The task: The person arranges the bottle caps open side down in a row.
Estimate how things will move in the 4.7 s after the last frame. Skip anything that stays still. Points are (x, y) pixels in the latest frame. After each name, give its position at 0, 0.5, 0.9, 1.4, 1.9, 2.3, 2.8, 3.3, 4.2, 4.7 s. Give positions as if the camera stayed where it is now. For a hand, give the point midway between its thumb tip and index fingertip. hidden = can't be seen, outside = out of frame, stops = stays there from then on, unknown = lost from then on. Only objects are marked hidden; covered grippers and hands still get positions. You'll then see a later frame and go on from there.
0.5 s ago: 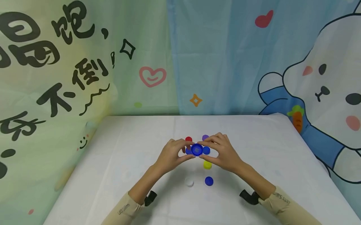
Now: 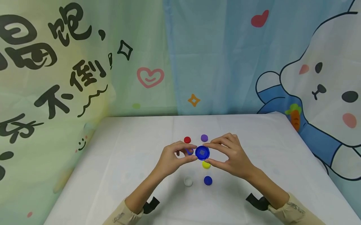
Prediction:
large blue bottle cap: (202, 153) (201, 154) (199, 151) (200, 155) (198, 154) (190, 154) (188, 164) stops
white bottle cap: (188, 182) (188, 182) (188, 182) (188, 182) (188, 182) (188, 182) (188, 182) (188, 182) (194, 161) (200, 159)
left hand: (201, 153) (200, 154) (198, 154) (198, 155) (199, 154) (193, 154) (191, 162) (188, 168) (197, 161) (199, 156)
right hand: (209, 153) (208, 154) (209, 151) (206, 154) (205, 152) (197, 154) (194, 162) (196, 169) (200, 161) (206, 158)

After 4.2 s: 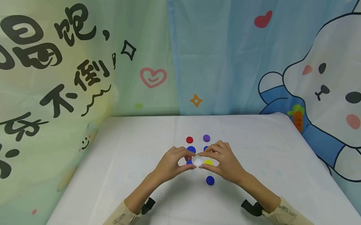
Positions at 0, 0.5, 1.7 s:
right hand: (203, 161) (208, 158) (209, 155)

